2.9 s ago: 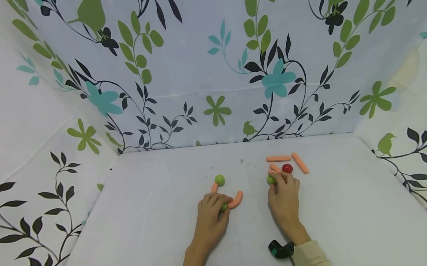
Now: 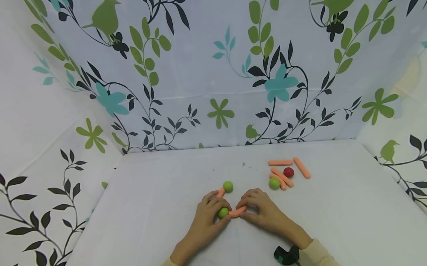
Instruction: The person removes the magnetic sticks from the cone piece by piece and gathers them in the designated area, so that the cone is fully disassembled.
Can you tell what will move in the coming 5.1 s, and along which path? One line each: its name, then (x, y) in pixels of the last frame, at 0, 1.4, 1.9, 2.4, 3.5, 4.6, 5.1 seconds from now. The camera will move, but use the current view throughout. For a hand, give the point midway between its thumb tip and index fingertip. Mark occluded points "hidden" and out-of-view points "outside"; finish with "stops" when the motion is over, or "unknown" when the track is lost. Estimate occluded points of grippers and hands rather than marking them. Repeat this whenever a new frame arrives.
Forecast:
curved peach magnetic stick: (238, 212) (245, 195) (249, 190) (260, 185) (264, 186) (268, 186) (268, 186)
green ball: (228, 187) (232, 182) (232, 179) (235, 184) (233, 193) (236, 202) (244, 200)
green ball: (223, 213) (224, 211) (224, 212) (219, 211) (211, 205) (241, 230) (241, 236)
curved peach magnetic stick: (220, 194) (220, 193) (221, 193) (223, 194) (220, 193) (232, 216) (234, 220)
left hand: (228, 214) (227, 211) (227, 211) (223, 208) (214, 200) (232, 220) (233, 226)
right hand: (234, 211) (243, 198) (245, 195) (255, 189) (256, 192) (236, 199) (236, 203)

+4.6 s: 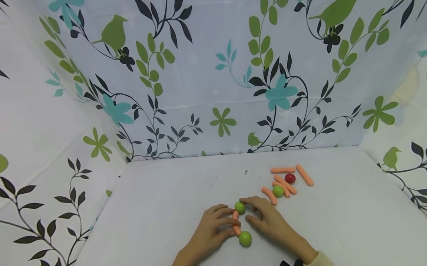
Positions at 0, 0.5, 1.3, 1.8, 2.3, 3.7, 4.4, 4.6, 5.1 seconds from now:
green ball: (240, 208) (245, 210) (249, 205) (245, 197) (245, 186) (258, 158) stops
green ball: (245, 239) (245, 245) (247, 243) (248, 236) (245, 227) (242, 219) stops
left hand: (236, 228) (236, 234) (236, 235) (236, 231) (231, 225) stops
right hand: (239, 207) (239, 211) (244, 205) (241, 196) (241, 185) (234, 218) stops

